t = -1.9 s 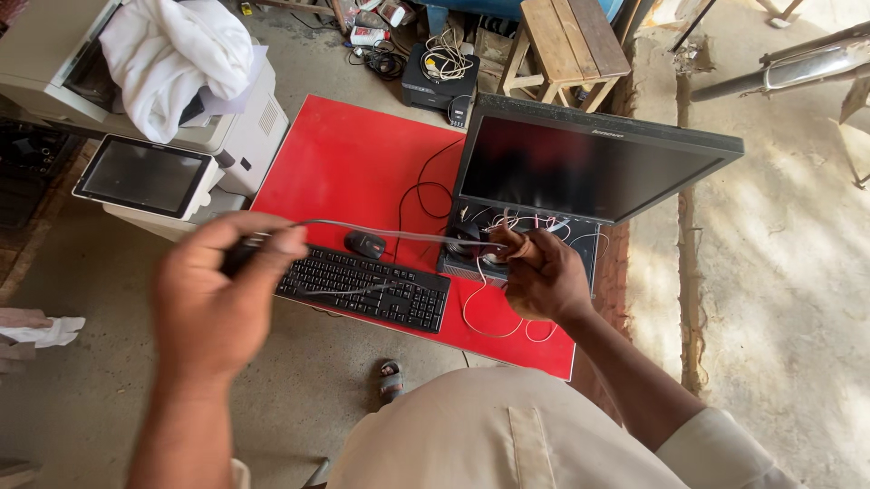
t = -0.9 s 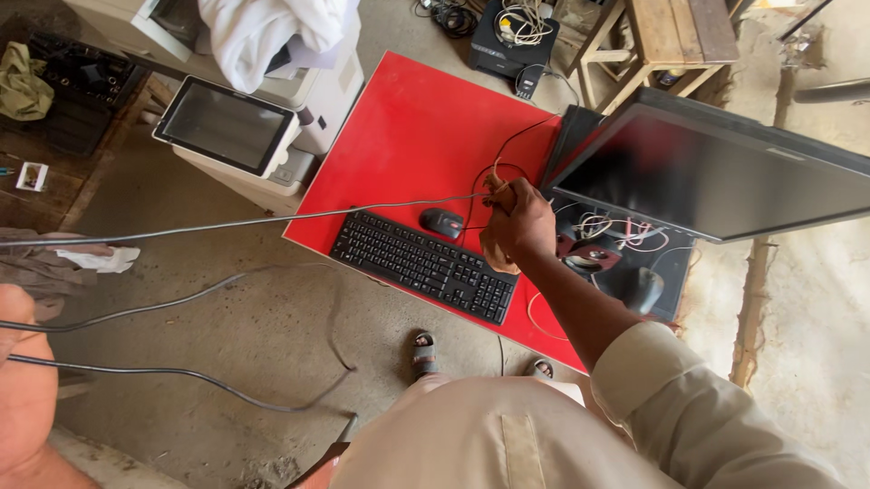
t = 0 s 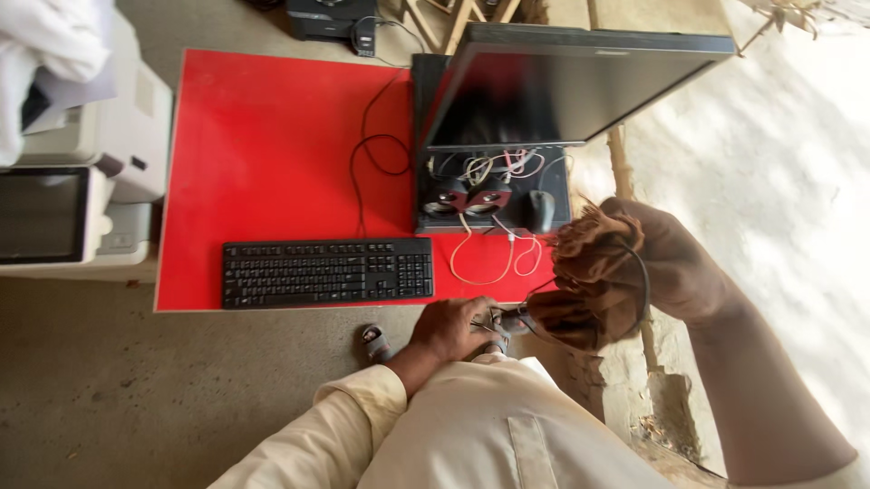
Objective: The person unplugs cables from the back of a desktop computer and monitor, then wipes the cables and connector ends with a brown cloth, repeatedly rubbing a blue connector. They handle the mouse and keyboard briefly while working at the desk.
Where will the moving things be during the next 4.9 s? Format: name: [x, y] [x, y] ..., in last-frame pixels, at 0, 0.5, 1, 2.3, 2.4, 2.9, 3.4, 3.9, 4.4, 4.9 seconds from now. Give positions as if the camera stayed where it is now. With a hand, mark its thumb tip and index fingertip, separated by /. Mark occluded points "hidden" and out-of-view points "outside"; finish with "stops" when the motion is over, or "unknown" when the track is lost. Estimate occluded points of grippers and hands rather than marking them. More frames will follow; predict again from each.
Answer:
brown cloth: [593, 278] [706, 290] [684, 237] [570, 285] [568, 283] [572, 285] [622, 286] [669, 261] [734, 198] [776, 135]
black wired mouse: [511, 321] [557, 317] [545, 293] [541, 267] [541, 265] [537, 264] [528, 273] stops
thin black mouse cable: [533, 319] [621, 304] [603, 264] [543, 228] [544, 228] [542, 230] [568, 235] [643, 195] [722, 196] [690, 135]
left hand: [499, 341]/[496, 294] [568, 336]/[559, 296] [558, 297]/[554, 295] [536, 259]/[525, 235] [531, 261]/[518, 236] [528, 265]/[516, 247] [567, 253]/[541, 242] [713, 227]/[680, 231] [741, 174]/[729, 174] [645, 139]/[626, 131]
right hand: [606, 263]/[589, 237] [725, 278]/[702, 259] [700, 210]/[686, 194] [561, 267]/[579, 243] [561, 266]/[578, 242] [559, 260]/[587, 239] [602, 235]/[603, 243] [646, 224]/[643, 229] [719, 163]/[724, 150] [760, 114]/[737, 110]

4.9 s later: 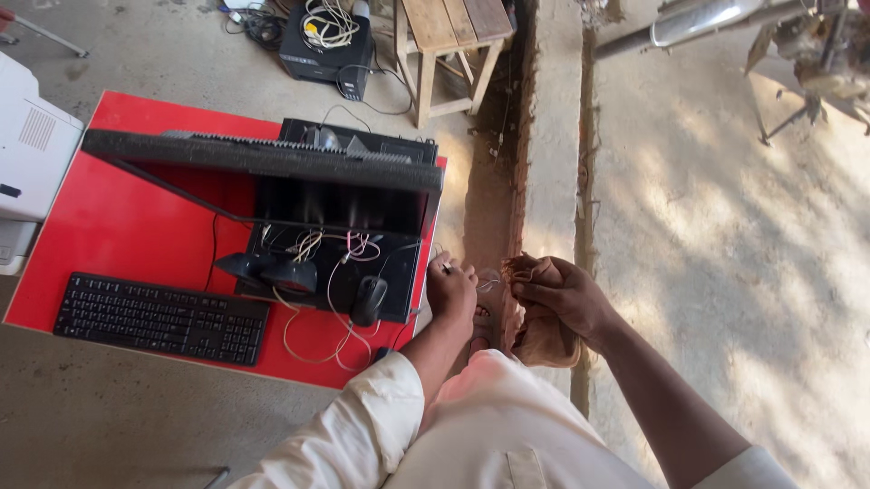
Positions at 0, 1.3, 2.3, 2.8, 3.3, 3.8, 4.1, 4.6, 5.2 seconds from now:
brown cloth: [542, 315] [469, 78] [417, 31] outside [432, 23] [434, 47] [407, 84] [378, 89] [376, 88]
thin black mouse cable: [484, 281] [442, 52] [388, 5] outside outside [412, 38] [402, 68] [394, 108] [396, 105]
left hand: [460, 267]/[448, 252] [437, 68]/[443, 69] [366, 34]/[372, 46] outside/[381, 14] [399, 29]/[400, 32] [403, 63]/[406, 71] [388, 74]/[394, 94] [388, 84]/[369, 91] [383, 83]/[366, 89]
right hand: [520, 286]/[515, 270] [467, 63]/[451, 63] outside outside outside [421, 18]/[414, 25] [405, 53]/[401, 64] [397, 107]/[394, 107] [405, 105]/[396, 103]

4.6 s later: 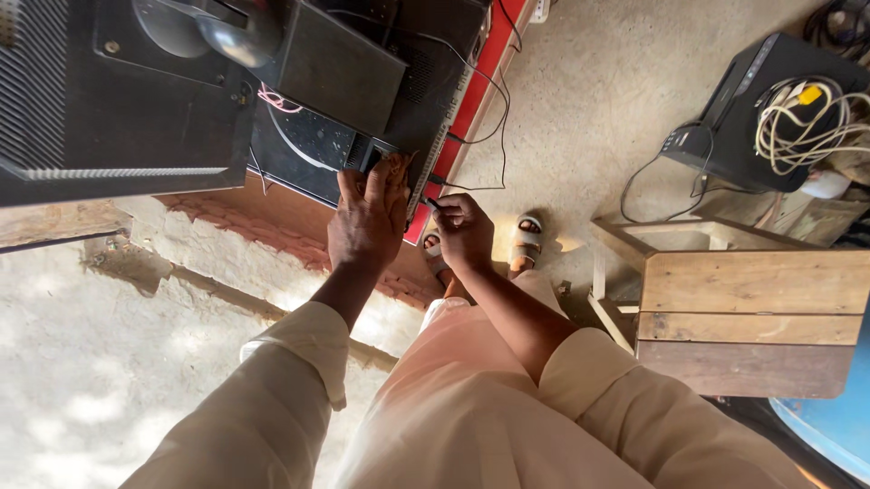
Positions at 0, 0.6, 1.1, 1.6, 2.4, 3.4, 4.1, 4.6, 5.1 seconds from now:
right hand: [435, 210]/[437, 205] [442, 224]/[454, 211] [431, 200]/[437, 198] [445, 200]/[443, 200] [454, 201]/[452, 196] [450, 201]/[448, 197] [445, 206]/[456, 184] [442, 195]/[448, 186] [439, 199]/[446, 193]

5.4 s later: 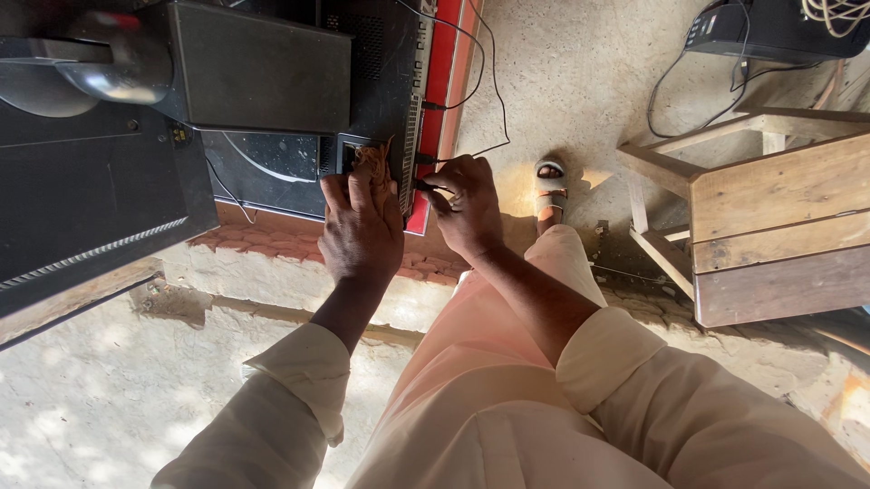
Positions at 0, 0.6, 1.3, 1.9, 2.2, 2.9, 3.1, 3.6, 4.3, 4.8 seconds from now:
brown cloth: [372, 166] [377, 172] [384, 171] [386, 173] [388, 173] [398, 169] [393, 88] outside outside outside
thin black mouse cable: [428, 187] [428, 190] [431, 191] [435, 194] [433, 191] [326, 242] [258, 275] hidden hidden hidden
left hand: [394, 183]/[366, 166] [398, 183]/[367, 159] [398, 197]/[373, 171] [407, 198]/[378, 172] [406, 199]/[377, 175] [403, 207]/[393, 140] [444, 114]/[436, 27] outside outside outside
right hand: [425, 191]/[430, 185] [427, 196]/[429, 187] [430, 195]/[431, 188] [428, 193]/[428, 187] [439, 205]/[438, 184] [401, 210]/[362, 181] [677, 208]/[510, 121] outside outside outside

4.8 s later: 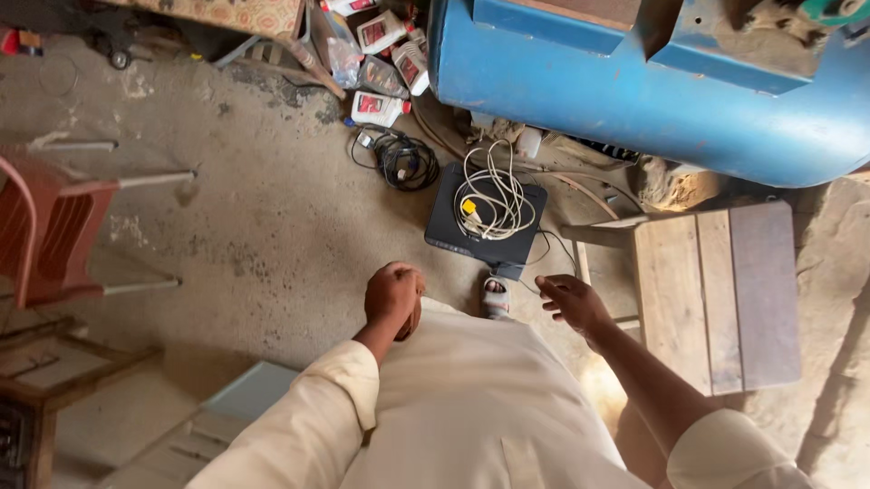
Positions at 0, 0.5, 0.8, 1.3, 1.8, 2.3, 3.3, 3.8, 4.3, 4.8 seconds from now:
brown cloth: [409, 315] [387, 191] [377, 139] [359, 140] [363, 190] [379, 365] outside outside hidden hidden
black VGA cable with blue connectors: [401, 156] [401, 156] [440, 117] [440, 134] [427, 182] [472, 424] outside outside outside outside
left hand: [412, 270]/[416, 274] [386, 136]/[384, 129] [391, 124]/[387, 103] [372, 139]/[362, 118] [402, 150]/[410, 127] [403, 395]/[405, 369] outside outside unknown
right hand: [539, 283]/[541, 288] [426, 169]/[431, 174] [424, 120]/[444, 120] [427, 124]/[420, 147] [409, 153]/[404, 179] outside unknown

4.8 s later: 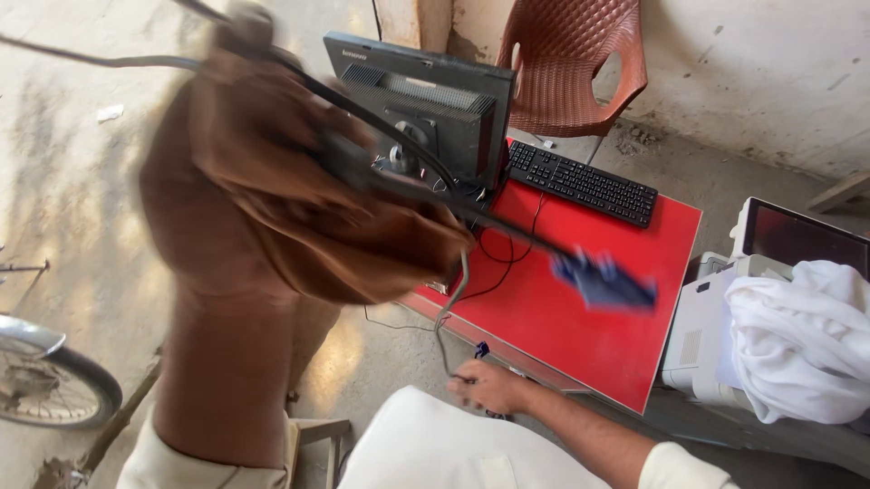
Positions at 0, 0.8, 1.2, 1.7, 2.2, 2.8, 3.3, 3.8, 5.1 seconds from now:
brown cloth: [333, 211] [563, 277] [569, 265] [607, 209] [619, 234] [623, 218] [623, 216] [657, 194] [661, 207]
black VGA cable with blue connectors: [455, 217] [611, 272] [658, 282] [701, 219] [697, 193] [706, 183] [678, 184] [706, 156] [698, 174]
left hand: [196, 77]/[257, 81] [589, 231]/[589, 245] [587, 230]/[591, 244] [624, 171]/[639, 175] [641, 205]/[642, 201] [655, 164]/[655, 167] [647, 148]/[652, 154] [670, 138]/[669, 132] [658, 97]/[708, 135]
right hand: [457, 387]/[469, 392] [722, 244]/[702, 213] [726, 211]/[707, 181] [639, 264]/[621, 251] [644, 193]/[628, 196] [646, 216]/[646, 192] [674, 200]/[680, 175] [683, 186]/[689, 163] [698, 193]/[694, 174]

